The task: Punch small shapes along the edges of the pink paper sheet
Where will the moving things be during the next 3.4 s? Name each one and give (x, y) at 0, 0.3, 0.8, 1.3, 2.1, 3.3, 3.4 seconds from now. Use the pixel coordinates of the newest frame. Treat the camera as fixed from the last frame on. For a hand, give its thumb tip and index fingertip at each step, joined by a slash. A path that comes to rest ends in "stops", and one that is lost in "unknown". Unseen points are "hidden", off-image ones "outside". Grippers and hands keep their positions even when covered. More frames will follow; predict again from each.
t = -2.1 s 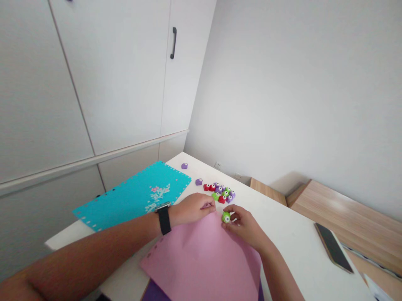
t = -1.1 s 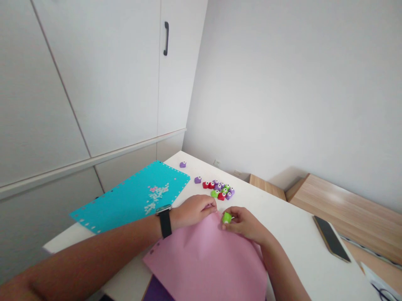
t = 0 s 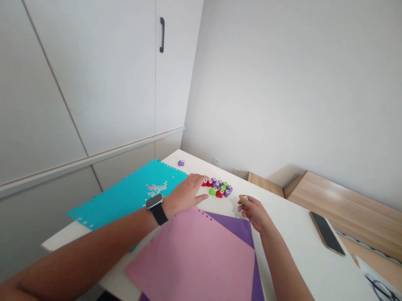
bunch of colorful craft punches: (218, 187) (218, 187) (224, 189) (251, 197) (312, 255) (308, 260) (308, 260)
left hand: (209, 196)/(211, 180) (208, 193)/(206, 169) (221, 202)/(225, 178) (250, 212)/(255, 190) (316, 277)/(314, 231) (202, 238)/(206, 215) (202, 238)/(206, 215)
right hand: (241, 195)/(239, 198) (230, 201)/(232, 196) (223, 201)/(232, 179) (250, 196)/(251, 188) (321, 250)/(317, 239) (298, 227)/(290, 219) (300, 227)/(292, 218)

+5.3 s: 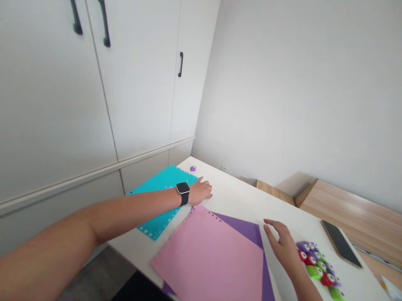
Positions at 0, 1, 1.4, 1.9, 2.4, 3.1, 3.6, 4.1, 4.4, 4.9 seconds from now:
left hand: (206, 198)/(209, 201) (201, 196)/(207, 198) (192, 185)/(199, 188) (198, 192)/(201, 188) (202, 191)/(204, 192) (193, 187)/(190, 186) (179, 178)/(175, 178) (208, 217)/(212, 206) (215, 223)/(217, 215) (221, 220)/(219, 221)
right hand: (265, 229)/(262, 221) (250, 247)/(252, 229) (251, 246)/(252, 229) (249, 245)/(252, 229) (249, 246)/(251, 229) (250, 246)/(252, 228) (250, 246)/(251, 231) (248, 247)/(252, 239) (246, 244)/(251, 237) (301, 245)/(302, 243)

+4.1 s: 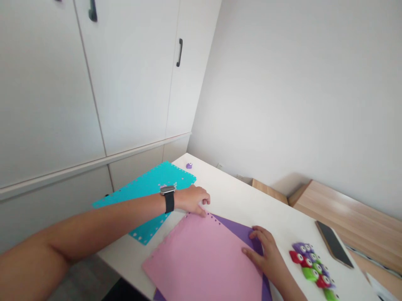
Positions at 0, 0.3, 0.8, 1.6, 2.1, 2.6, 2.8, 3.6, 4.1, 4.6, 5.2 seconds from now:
pink paper sheet: (204, 263) (203, 263) (205, 264) (210, 263) (204, 256) (200, 253) (201, 252) (202, 256) stops
red craft punch: (296, 257) (296, 257) (296, 254) (265, 222) (227, 219) (225, 217) (225, 217) (225, 220) (224, 221) (222, 224) (225, 219)
left hand: (205, 217)/(209, 205) (213, 224)/(214, 215) (219, 221)/(217, 222) (219, 220)/(220, 221) (218, 220)/(218, 223) (216, 218)/(217, 219) (216, 218)/(216, 220) (216, 220)/(216, 222) (216, 221)/(216, 223) (215, 220)/(216, 222) (218, 219)/(217, 221)
right hand: (246, 248)/(250, 240) (244, 245)/(249, 238) (299, 245)/(300, 244) (266, 230)/(265, 223) (231, 221)/(230, 219) (224, 223)/(225, 217) (224, 222)/(225, 217) (224, 225)/(223, 220) (224, 227)/(223, 222) (217, 229)/(221, 224) (223, 221)/(220, 220)

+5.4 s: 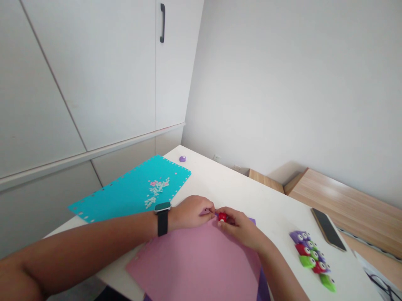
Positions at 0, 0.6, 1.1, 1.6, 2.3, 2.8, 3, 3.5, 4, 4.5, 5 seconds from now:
pink paper sheet: (197, 261) (200, 262) (200, 264) (197, 263) (201, 266) (202, 275) (200, 276) (197, 275) (195, 276) (195, 270) (197, 254)
red craft punch: (222, 217) (221, 217) (221, 219) (220, 218) (223, 215) (218, 223) (217, 218) (214, 210) (174, 180) (178, 169) (202, 176)
left hand: (213, 215)/(213, 216) (215, 214)/(216, 215) (216, 216)/(216, 216) (215, 215)/(216, 216) (215, 218)/(214, 219) (212, 231)/(211, 231) (210, 233)/(210, 233) (219, 221)/(223, 208) (179, 186)/(180, 181) (182, 176)/(182, 171) (209, 184)/(209, 175)
right hand: (219, 223)/(215, 216) (220, 225)/(220, 219) (219, 227)/(218, 222) (219, 224)/(218, 224) (222, 220)/(219, 217) (219, 230)/(214, 224) (219, 221)/(215, 218) (218, 209)/(214, 211) (224, 237)/(220, 235) (221, 224)/(218, 226) (222, 215)/(218, 216)

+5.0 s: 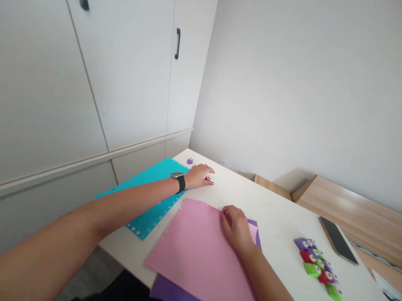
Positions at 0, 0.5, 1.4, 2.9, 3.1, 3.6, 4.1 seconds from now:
left hand: (214, 185)/(214, 177) (220, 212)/(220, 212) (220, 212)/(220, 213) (223, 208)/(221, 209) stops

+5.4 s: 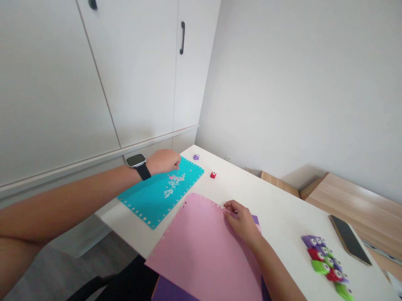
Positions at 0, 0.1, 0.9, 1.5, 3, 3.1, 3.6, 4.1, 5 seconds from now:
pink paper sheet: (205, 248) (203, 249) (211, 249) (213, 253) (207, 247) (207, 248) (207, 249) (206, 249) (203, 248)
green craft punch: (320, 267) (320, 267) (320, 267) (301, 240) (227, 206) stops
left hand: (181, 169)/(179, 170) (200, 179)/(202, 177) (223, 211)/(229, 211) (222, 212)/(225, 212) (219, 211)/(223, 210) (219, 212)/(223, 212) (220, 212)/(221, 210) (221, 210)/(223, 207) (221, 212)/(224, 208)
right hand: (228, 212)/(224, 209) (228, 211)/(224, 208) (326, 261)/(325, 259) (300, 244)/(301, 241) (229, 212)/(227, 208) (229, 211)/(228, 207) (227, 212)/(225, 209) (226, 211)/(226, 209) (227, 216)/(228, 212)

